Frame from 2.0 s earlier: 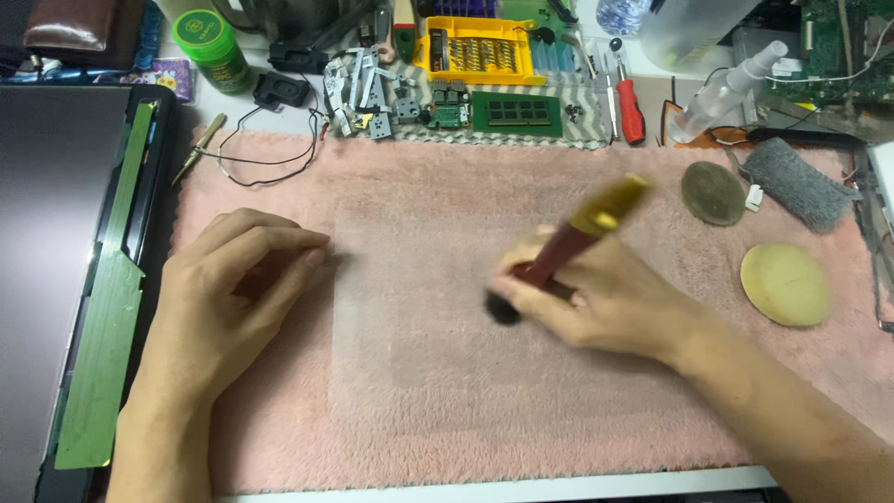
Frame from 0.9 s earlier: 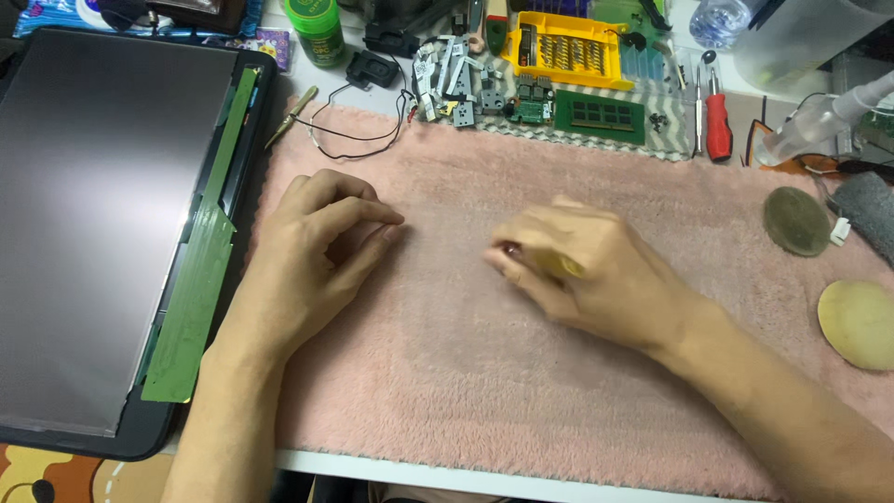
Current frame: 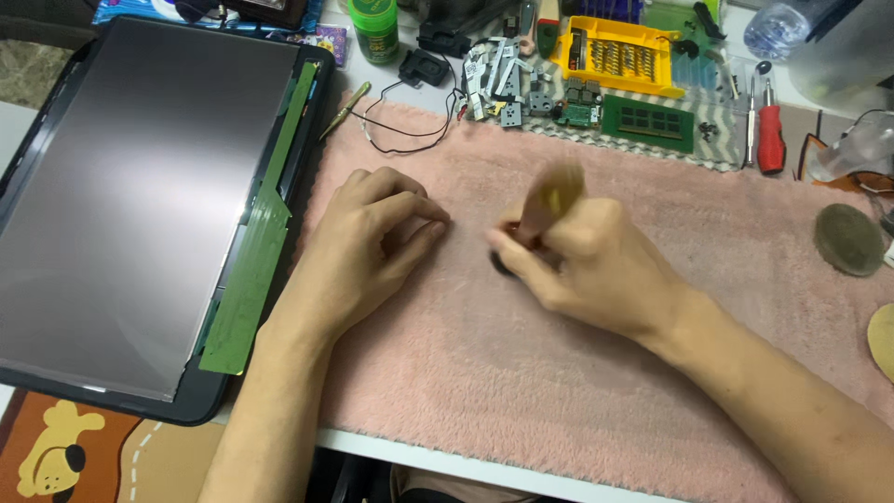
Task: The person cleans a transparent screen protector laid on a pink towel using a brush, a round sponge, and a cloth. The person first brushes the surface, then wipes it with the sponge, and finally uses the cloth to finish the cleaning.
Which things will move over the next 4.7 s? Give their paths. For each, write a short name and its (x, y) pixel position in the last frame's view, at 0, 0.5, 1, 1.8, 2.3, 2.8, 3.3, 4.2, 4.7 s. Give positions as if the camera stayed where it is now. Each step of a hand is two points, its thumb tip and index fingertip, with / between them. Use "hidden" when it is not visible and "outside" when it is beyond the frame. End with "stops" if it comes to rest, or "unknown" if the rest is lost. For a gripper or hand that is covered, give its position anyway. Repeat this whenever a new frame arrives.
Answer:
brush with red and gold handle: (538, 218) (512, 254) (493, 271) (499, 283) (556, 311) (617, 285) (661, 321) (735, 333) (728, 308)
left hand: (443, 228)/(447, 225) (446, 234)/(446, 229) (455, 251)/(453, 224) (463, 248)/(455, 224) stops
right hand: (493, 252)/(521, 271) (459, 302)/(464, 300) (442, 296)/(438, 294) (481, 331)/(505, 344) (494, 328)/(491, 326) (554, 324)/(549, 327) (563, 347)/(563, 346) (617, 350)/(603, 362) (667, 322)/(665, 318)

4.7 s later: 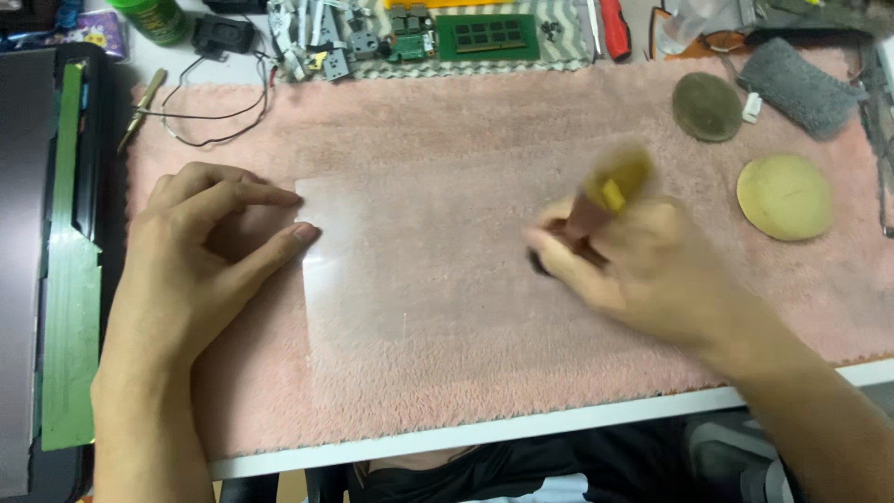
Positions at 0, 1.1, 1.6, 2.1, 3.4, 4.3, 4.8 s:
brush with red and gold handle: (588, 215) (716, 223) (748, 209) (790, 209) (722, 283) (646, 320) (632, 364)
left hand: (311, 235)/(298, 208) (292, 233)/(277, 211) unknown
right hand: (534, 247)/(538, 242) (613, 271)/(602, 285) (642, 228)/(630, 244) (699, 248)/(698, 265) (639, 289)/(634, 291) (553, 338)/(553, 334) (537, 369)/(541, 368)

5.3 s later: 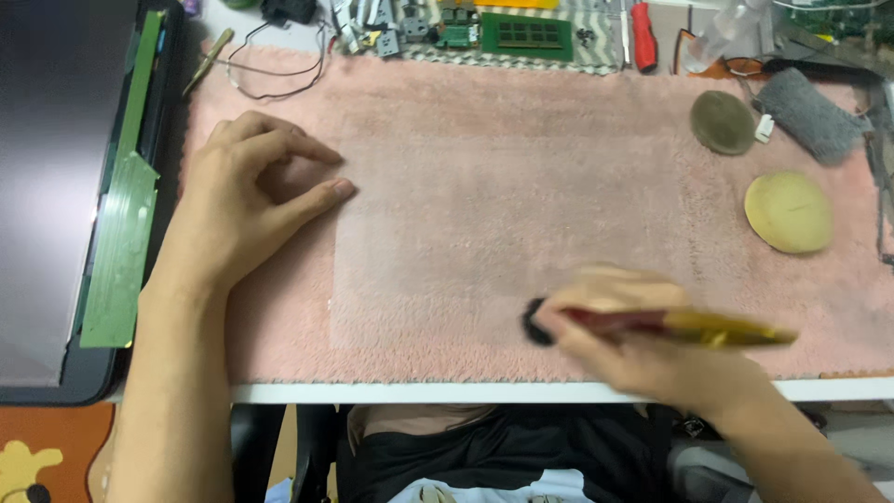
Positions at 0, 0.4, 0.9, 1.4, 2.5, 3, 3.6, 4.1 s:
brush with red and gold handle: (640, 324) (582, 316) (547, 293) (461, 257) (414, 325) (433, 243) (405, 228) (415, 143)
left hand: (349, 190)/(335, 162) (350, 192)/(336, 164) (346, 192)/(334, 165) (354, 180)/(348, 155) (340, 198)/(324, 171) (344, 197)/(331, 182) (255, 149)/(285, 123) (230, 172)/(271, 112)
right hand: (551, 328)/(550, 326) (489, 334)/(500, 336) (460, 320)/(465, 323) (446, 279)/(472, 304) (318, 351)/(320, 339) (349, 308)/(357, 309) (306, 282)/(312, 272) (339, 221)/(348, 232)

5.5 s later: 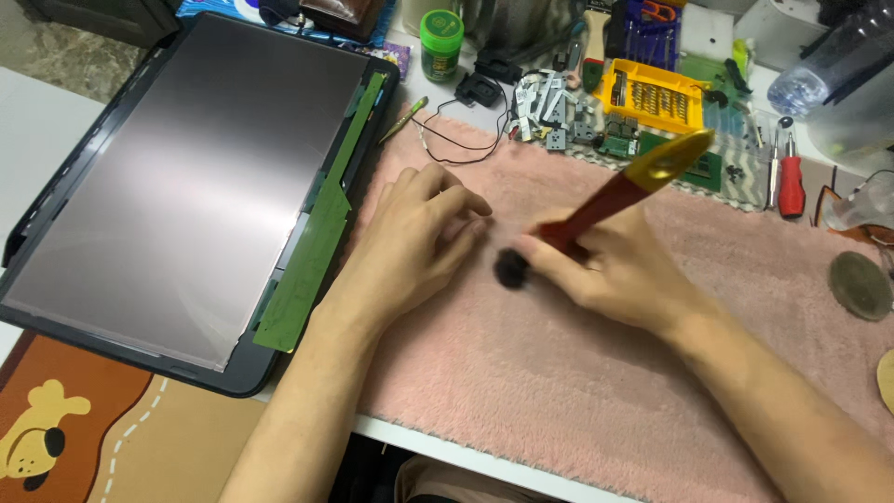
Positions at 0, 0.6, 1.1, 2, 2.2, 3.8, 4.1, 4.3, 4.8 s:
brush with red and gold handle: (603, 204) (612, 209) (633, 272) (601, 332) (619, 357) (674, 356) (683, 311) (677, 339) (671, 285)
left hand: (480, 236)/(487, 217) (487, 239)/(491, 228) (491, 240)/(494, 226) (499, 246)/(496, 228) (499, 248)/(497, 227) unknown
right hand: (526, 243)/(522, 256) (535, 237)/(533, 234) (554, 303)/(539, 301) (531, 324)/(526, 319) (540, 380)/(537, 373) (600, 370)/(583, 357) (604, 340)/(588, 327) (591, 365)/(574, 372) (607, 314)/(591, 302)

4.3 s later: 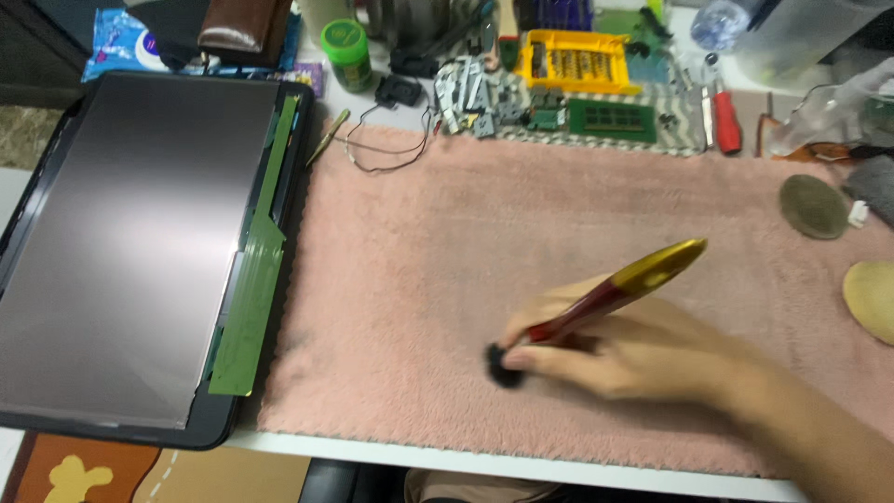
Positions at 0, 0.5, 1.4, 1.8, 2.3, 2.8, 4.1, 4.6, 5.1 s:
brush with red and gold handle: (592, 305) (579, 254) (567, 187) (610, 167) (588, 214) (628, 231) (623, 352) (637, 440) (666, 386)
right hand: (514, 348)/(508, 356) (524, 295)/(514, 285) (512, 247)/(506, 251) (543, 231)/(542, 246) (534, 257)/(532, 272) (562, 281)/(555, 293) (562, 375)/(566, 387) (556, 429)/(546, 401) (606, 408)/(608, 406)

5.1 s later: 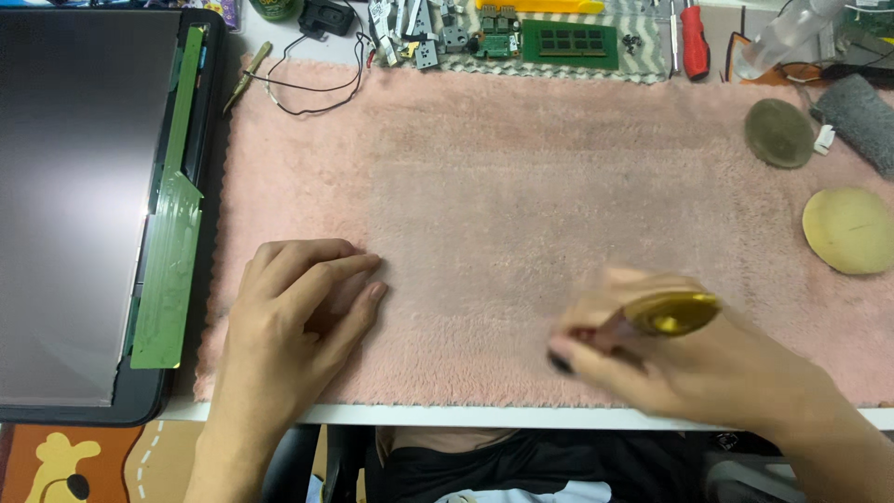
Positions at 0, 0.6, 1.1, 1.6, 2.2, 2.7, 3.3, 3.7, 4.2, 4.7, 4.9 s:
brush with red and gold handle: (619, 327) (619, 283) (591, 238) (565, 184) (585, 147) (583, 130) (631, 120) (654, 150) (619, 166) (644, 245) (637, 245)
right hand: (558, 353)/(561, 350) (548, 319)/(561, 335) (532, 259)/(525, 255) (528, 237)/(541, 244) (534, 209)/(527, 220) (528, 172)/(520, 174) (574, 171)/(568, 182) (572, 200)/(567, 211) (581, 214)/(583, 221) (579, 286)/(570, 290) (586, 278)/(576, 276)

